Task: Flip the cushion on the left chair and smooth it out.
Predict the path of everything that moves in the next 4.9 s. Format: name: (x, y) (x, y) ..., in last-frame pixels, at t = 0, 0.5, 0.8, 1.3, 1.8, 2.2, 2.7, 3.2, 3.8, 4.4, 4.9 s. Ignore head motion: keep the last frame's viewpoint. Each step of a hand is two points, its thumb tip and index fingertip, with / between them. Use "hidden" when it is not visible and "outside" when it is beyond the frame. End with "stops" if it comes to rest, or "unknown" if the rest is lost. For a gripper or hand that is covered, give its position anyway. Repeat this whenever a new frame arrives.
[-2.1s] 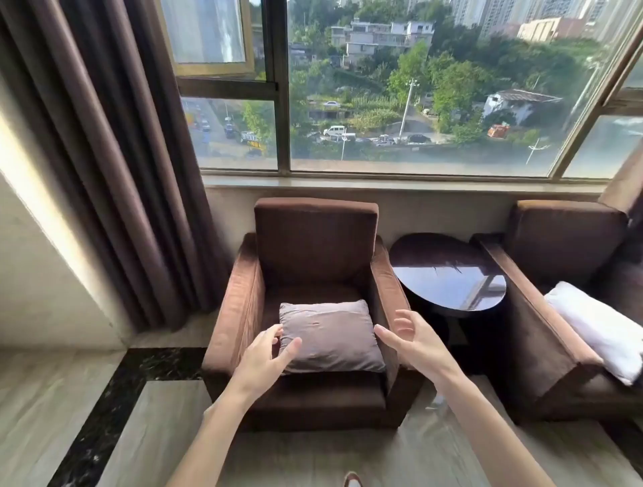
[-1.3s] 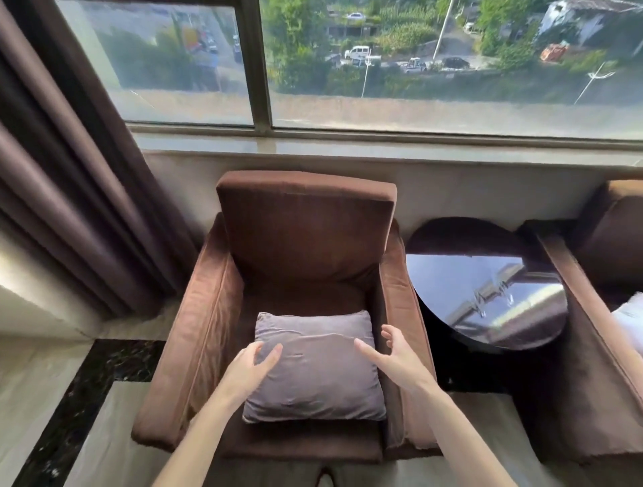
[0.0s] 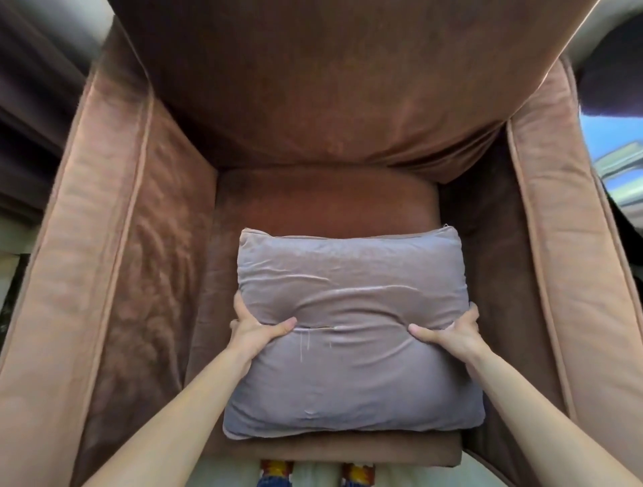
wrinkled gray cushion: (354, 332) (358, 307) (354, 198) (345, 154) (345, 150) (344, 146) (331, 152) (303, 172) (311, 161) (321, 135) (342, 125)
left hand: (297, 321)/(238, 291) (287, 278)/(232, 249) (233, 147)/(211, 160) (244, 123)/(216, 132) (205, 56)/(190, 74) (203, 48)/(214, 67) (162, 104)/(198, 125) (213, 211)/(241, 216) (215, 213)/(250, 229) (211, 54)/(209, 37) (199, 57)/(198, 50)
right hand: (408, 328)/(468, 301) (454, 284)/(453, 276) (466, 183)/(477, 188) (454, 130)/(473, 152) (476, 77)/(507, 86) (495, 80)/(491, 89) (433, 44)/(433, 31) (191, 78)/(203, 83) (193, 40)/(193, 46) (426, 111)/(437, 89) (471, 93)/(471, 80)

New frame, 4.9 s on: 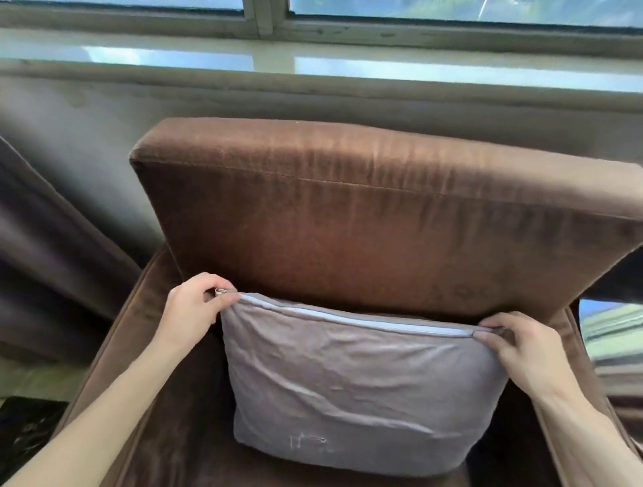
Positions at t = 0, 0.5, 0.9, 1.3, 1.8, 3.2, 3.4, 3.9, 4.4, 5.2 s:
wrinkled gray cushion: (360, 387) (372, 387) (381, 389) (354, 382) (359, 391) stops
left hand: (236, 296)/(236, 294) (239, 300)/(241, 296) (474, 327)/(464, 308) (514, 337)/(498, 336) (479, 342)/(475, 329) (337, 398)/(337, 358) (310, 377)/(307, 340) (339, 412)/(339, 372) (319, 389)/(319, 353) (318, 398)/(317, 360)
right hand: (479, 339)/(479, 334) (501, 333)/(503, 329) (508, 413)/(489, 377) (460, 464)/(454, 443) (483, 450)/(484, 432) (370, 397)/(374, 362) (417, 381)/(425, 346) (367, 419)/(361, 384) (391, 402)/(394, 365) (394, 408)/(399, 370)

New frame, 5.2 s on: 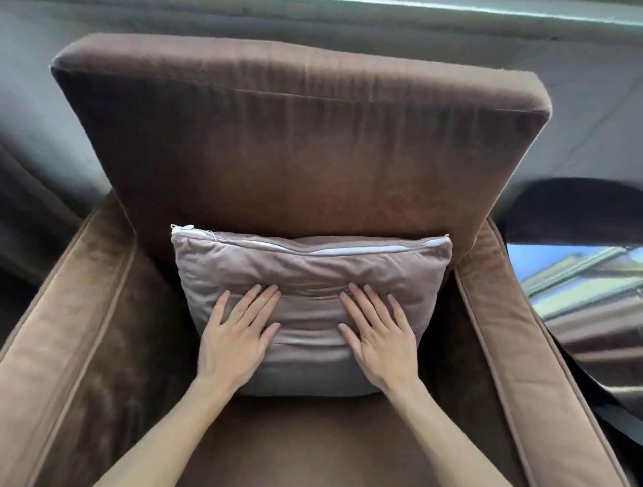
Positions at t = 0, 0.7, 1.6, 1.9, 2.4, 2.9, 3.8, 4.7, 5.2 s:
wrinkled gray cushion: (309, 313) (309, 313) (309, 313) (309, 313) (309, 312) (303, 306) (286, 308) (295, 295) (307, 294)
left hand: (273, 325)/(271, 290) (286, 346)/(295, 336) (269, 384)/(277, 350) (214, 368)/(223, 348) (218, 251)/(219, 243) (174, 241)/(175, 227) (174, 349)/(206, 363) (184, 223)/(186, 222) (321, 210)/(318, 210)
right hand: (344, 325)/(348, 291) (304, 352)/(300, 344) (336, 386)/(329, 362) (392, 370)/(390, 362) (409, 260)/(407, 252) (416, 256)/(406, 249) (181, 218)/(181, 227) (428, 252)/(425, 251) (442, 339)/(434, 320)

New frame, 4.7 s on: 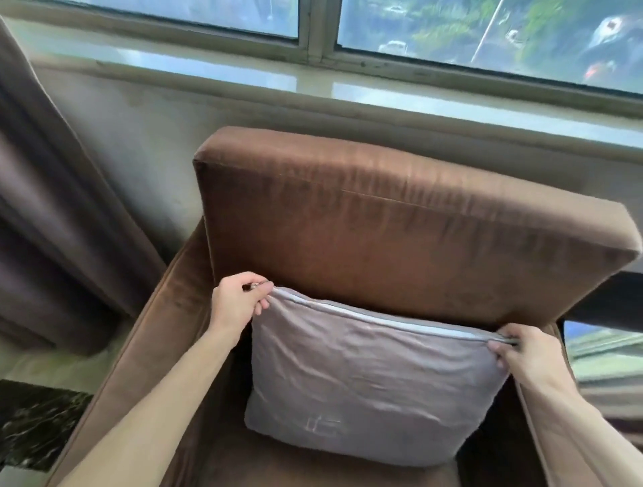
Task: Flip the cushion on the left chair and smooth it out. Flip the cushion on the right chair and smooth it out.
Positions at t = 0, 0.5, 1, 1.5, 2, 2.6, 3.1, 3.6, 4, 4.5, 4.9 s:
wrinkled gray cushion: (370, 382) (383, 385) (364, 380) (365, 385) stops
left hand: (269, 288)/(272, 290) (401, 302)/(397, 300) (500, 334)/(491, 332) (445, 352)/(441, 339) (327, 345)/(334, 316) (322, 363)/(321, 332) (289, 399)/(274, 364) unknown
right hand: (494, 349)/(494, 351) (495, 432)/(486, 408) (445, 460)/(448, 445) (497, 445)/(495, 428) (419, 358)/(427, 328) (416, 391)/(422, 357) (458, 415)/(472, 387) unknown

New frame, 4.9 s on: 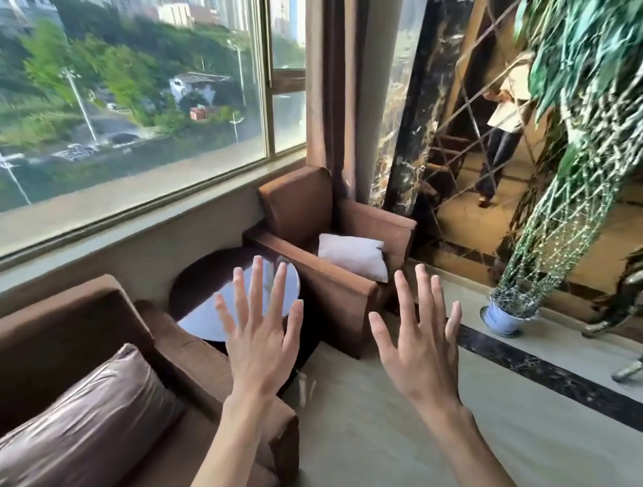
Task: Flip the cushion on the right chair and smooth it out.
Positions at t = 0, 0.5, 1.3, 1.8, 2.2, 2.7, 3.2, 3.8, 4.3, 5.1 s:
smooth light gray cushion: (354, 257) (354, 257) (354, 257) (354, 257) (354, 257) (354, 257) (353, 254) (342, 223) (326, 218) (328, 212)
left hand: (295, 303)/(282, 267) (432, 227)/(423, 202) (408, 172)/(385, 163) (392, 180)/(369, 182) (374, 196)/(361, 204) (345, 224)/(332, 235) (337, 243)/(323, 251) (329, 223)/(313, 236) (315, 228)/(305, 236) (294, 218)/(294, 218)
right hand: (379, 317)/(403, 275) (485, 230)/(504, 204) (435, 170)/(453, 157) (414, 172)/(423, 171) (402, 187)/(407, 197) (377, 222)/(387, 231) (365, 241)/(370, 253) (353, 211)/(353, 214) (336, 204)/(333, 207) (337, 198)/(338, 197)

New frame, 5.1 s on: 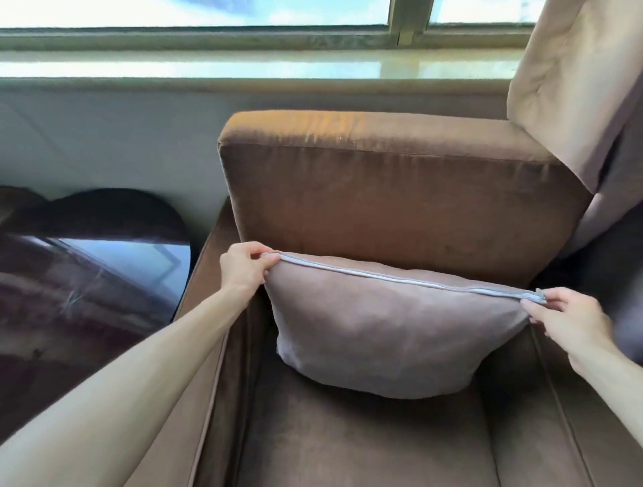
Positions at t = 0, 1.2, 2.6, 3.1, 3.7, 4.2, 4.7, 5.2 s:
smooth light gray cushion: (387, 326) (367, 312) (389, 306) (361, 323) (376, 322) stops
left hand: (275, 254)/(276, 254) (268, 327)/(292, 344) (372, 250)/(367, 252) (499, 285)/(488, 278) (392, 307)/(398, 290) (329, 282)/(333, 254) (360, 334)/(364, 306) (316, 313)/(320, 288)
right hand: (525, 306)/(531, 305) (261, 260)/(258, 266) (517, 314)/(513, 300) (457, 395)/(450, 385) (483, 353)/(476, 337) (410, 299)/(419, 269) (369, 339)/(367, 309) (430, 323)/(447, 294)

